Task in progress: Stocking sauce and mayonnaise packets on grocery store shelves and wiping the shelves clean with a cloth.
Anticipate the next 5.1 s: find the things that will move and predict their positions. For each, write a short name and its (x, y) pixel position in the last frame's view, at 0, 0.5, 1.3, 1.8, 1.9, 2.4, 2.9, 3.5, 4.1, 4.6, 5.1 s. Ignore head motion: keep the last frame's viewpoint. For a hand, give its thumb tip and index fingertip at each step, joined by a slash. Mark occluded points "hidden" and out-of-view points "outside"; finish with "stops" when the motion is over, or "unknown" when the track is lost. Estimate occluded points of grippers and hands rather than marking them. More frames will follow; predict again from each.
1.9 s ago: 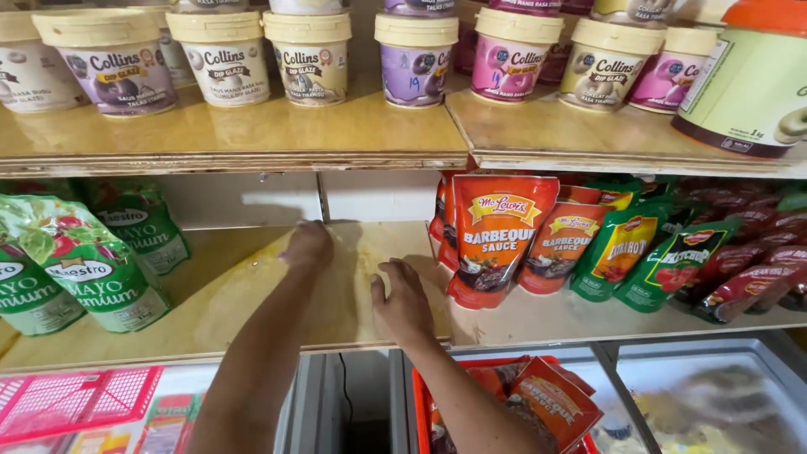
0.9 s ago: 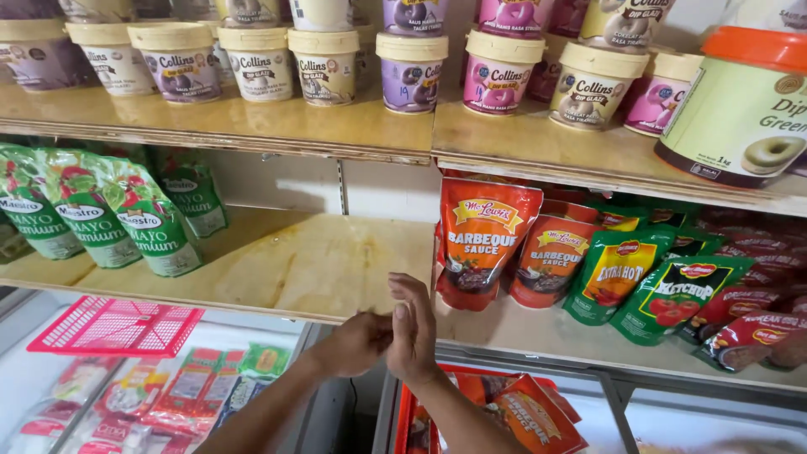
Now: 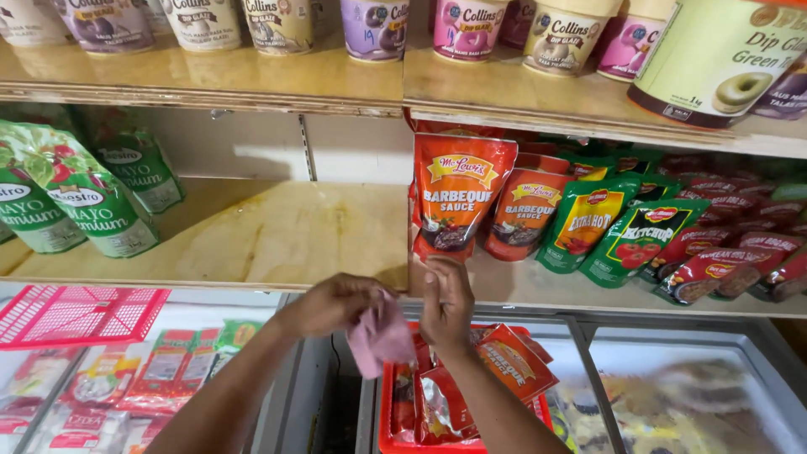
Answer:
pink cloth: (381, 334) (373, 169) (354, 256) (358, 286) (356, 300) (340, 333) (434, 380) (525, 421) (521, 395) (477, 336) (450, 259)
orange barbecue sauce pouch: (502, 372) (502, 372) (502, 372) (502, 372) (502, 372) (502, 372) (502, 372) (495, 389) (486, 383) (445, 352) (419, 269)
left hand: (378, 306)/(393, 309) (371, 199)/(373, 167) (337, 286)/(352, 266) (321, 327)/(368, 315) (326, 350)/(373, 329) (329, 303)/(371, 311) (391, 380)/(397, 377) (456, 387)/(454, 390) (440, 436)/(453, 398) (422, 423)/(427, 358) (382, 359)/(383, 301)
right hand: (431, 274)/(430, 263) (361, 280)/(377, 250) (367, 264)/(377, 240) (326, 338)/(332, 301) (349, 333)/(352, 316) (334, 314)/(334, 295) (449, 345)/(436, 353) (539, 374)/(548, 382) (550, 356)/(537, 371) (491, 295)/(482, 311) (460, 213)/(457, 232)

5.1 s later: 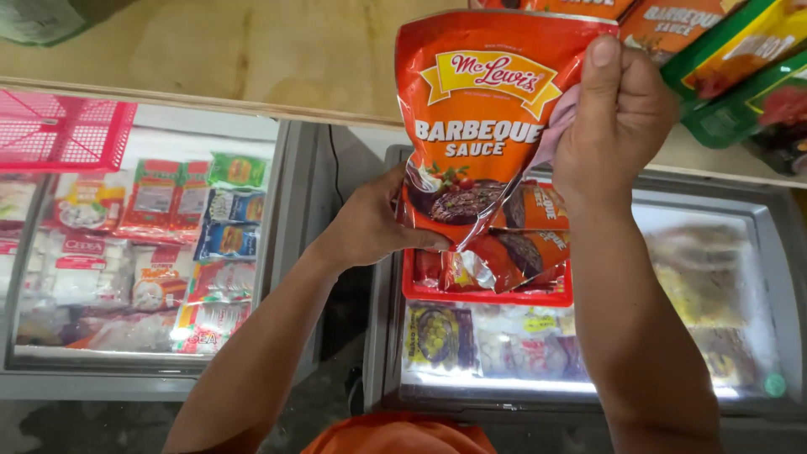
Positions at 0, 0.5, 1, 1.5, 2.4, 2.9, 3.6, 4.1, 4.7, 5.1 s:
pink cloth: (557, 126) outside outside (434, 89) (417, 127) (414, 118) (388, 105) (328, 87) (252, 64) (242, 68)
orange barbecue sauce pouch: (485, 132) outside outside outside outside outside outside outside outside outside
left hand: (442, 248)/(441, 174) (360, 108)/(336, 30) outside outside (294, 7)/outside (282, 3)/outside (317, 88)/outside (236, 32)/outside outside outside
right hand: (606, 50)/(576, 84) outside outside outside/(406, 6) (388, 61)/(394, 62) (382, 70)/(384, 73) (364, 68)/(368, 75) (318, 75)/(328, 61) (243, 63)/(246, 39) (233, 65)/(236, 45)

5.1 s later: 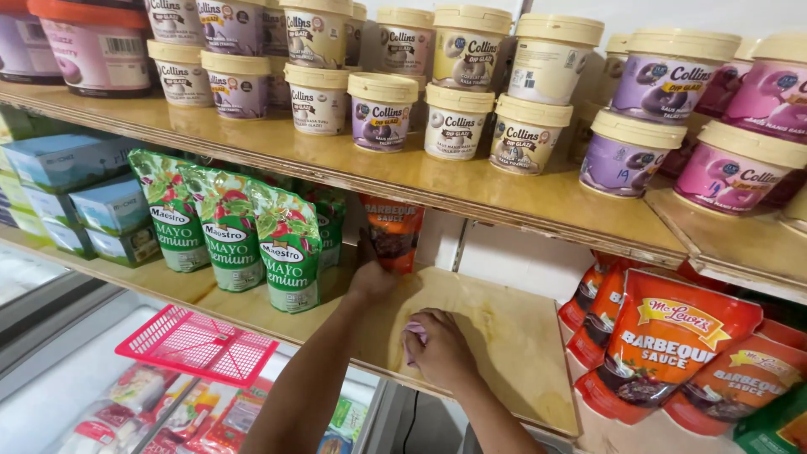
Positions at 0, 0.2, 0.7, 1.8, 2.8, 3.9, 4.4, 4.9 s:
pink cloth: (414, 338) (414, 337) (417, 336) (419, 337) outside outside outside outside
orange barbecue sauce pouch: (392, 230) (392, 227) (389, 229) (393, 251) (393, 251) hidden hidden hidden
left hand: (399, 268)/(372, 244) (413, 265)/(390, 264) (410, 253)/(360, 222) (385, 314)/(379, 317) outside outside outside outside
right hand: (410, 336)/(413, 322) (408, 335)/(412, 323) (411, 335)/(416, 322) (413, 335)/(417, 325) outside outside outside outside

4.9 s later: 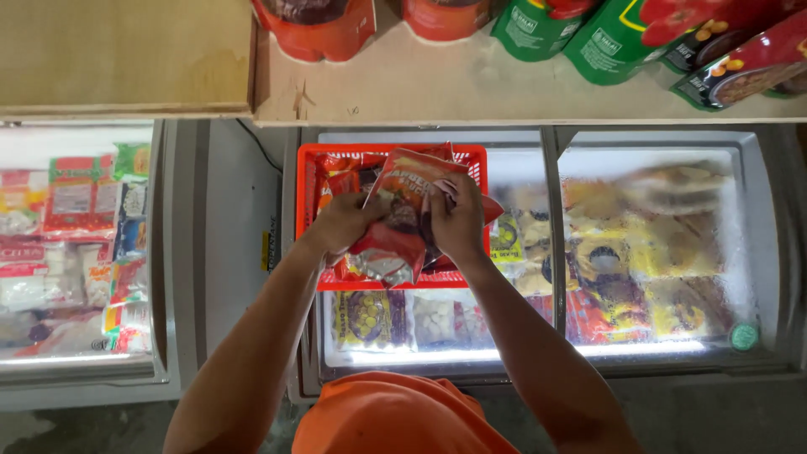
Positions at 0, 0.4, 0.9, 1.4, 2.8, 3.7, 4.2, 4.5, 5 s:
pink cloth: (441, 195) (447, 202) hidden hidden (443, 214) (425, 243) (404, 215) (383, 230) hidden
orange barbecue sauce pouch: (401, 214) (405, 211) (383, 206) (393, 215) (363, 186) (390, 182) (384, 170) (391, 184) (392, 198)
left hand: (385, 196)/(394, 209) (380, 189)/(394, 187) (377, 184)/(410, 182) (365, 178)/(410, 185) (291, 158)/(341, 140) (376, 218)/(360, 176) (339, 188)/(347, 174) (337, 183)/(362, 173) (358, 187)/(372, 151)
right hand: (433, 187)/(442, 182) (446, 156)/(443, 155) (394, 144)/(396, 127) (397, 158)/(397, 150) (448, 193)/(439, 155) (420, 214)/(419, 191) (389, 211)/(393, 195) (372, 217)/(381, 201) (434, 163)/(430, 141)

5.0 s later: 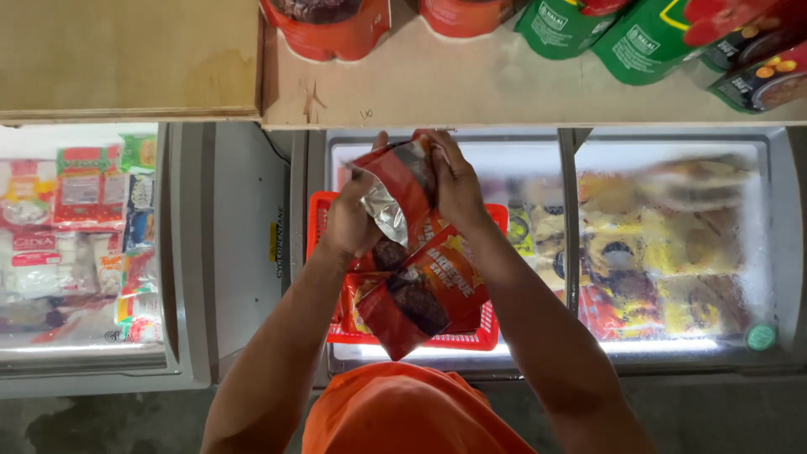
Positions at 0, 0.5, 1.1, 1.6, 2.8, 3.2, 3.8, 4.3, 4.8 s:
pink cloth: hidden hidden hidden (466, 190) (460, 173) (420, 86) hidden hidden (131, 33)
orange barbecue sauce pouch: (401, 187) (404, 184) (432, 208) (394, 228) (396, 213) (267, 158) outside outside outside
left hand: (366, 174)/(380, 136) (390, 217)/(399, 172) (354, 162)/(334, 147) (358, 195)/(390, 204) (350, 193)/(355, 198) (185, 86)/(192, 80) unknown
right hand: (445, 148)/(442, 125) (455, 172)/(451, 160) (485, 193)/(459, 172) (486, 171)/(472, 168) (449, 171)/(451, 177) (352, 41)/(380, 66) unknown

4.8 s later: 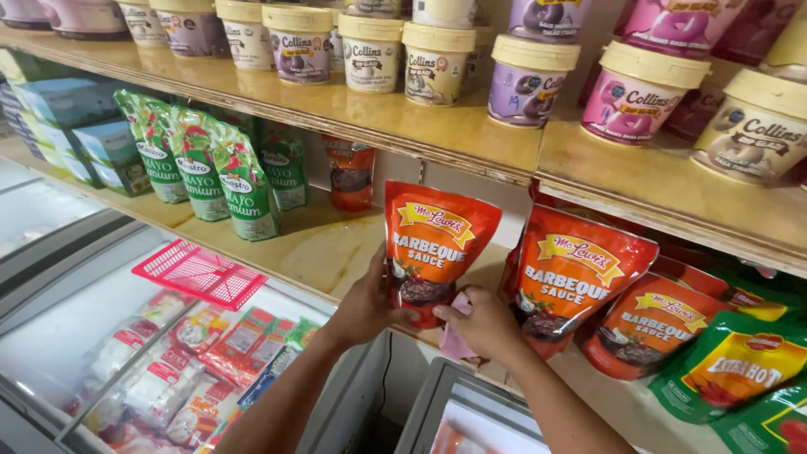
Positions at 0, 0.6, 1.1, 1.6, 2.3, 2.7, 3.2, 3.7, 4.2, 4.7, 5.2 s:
pink cloth: (456, 328) (417, 298) (409, 283) (408, 281) (404, 285) (401, 285) (471, 432) outside outside outside outside
orange barbecue sauce pouch: (431, 252) (378, 206) (348, 190) (337, 178) (335, 178) (334, 176) (334, 176) (334, 176) hidden hidden hidden
left hand: (417, 318)/(384, 238) (399, 272)/(336, 225) (363, 240)/(311, 194) (349, 216)/(310, 185) (348, 214)/(306, 178) (357, 233)/(333, 208) (465, 386)/(466, 373) outside outside outside outside
right hand: (436, 312)/(459, 310) (408, 281)/(399, 259) (399, 294)/(392, 272) (395, 291)/(391, 274) (393, 291)/(391, 273) (395, 285)/(392, 271) (471, 427)/(465, 413) outside outside outside outside

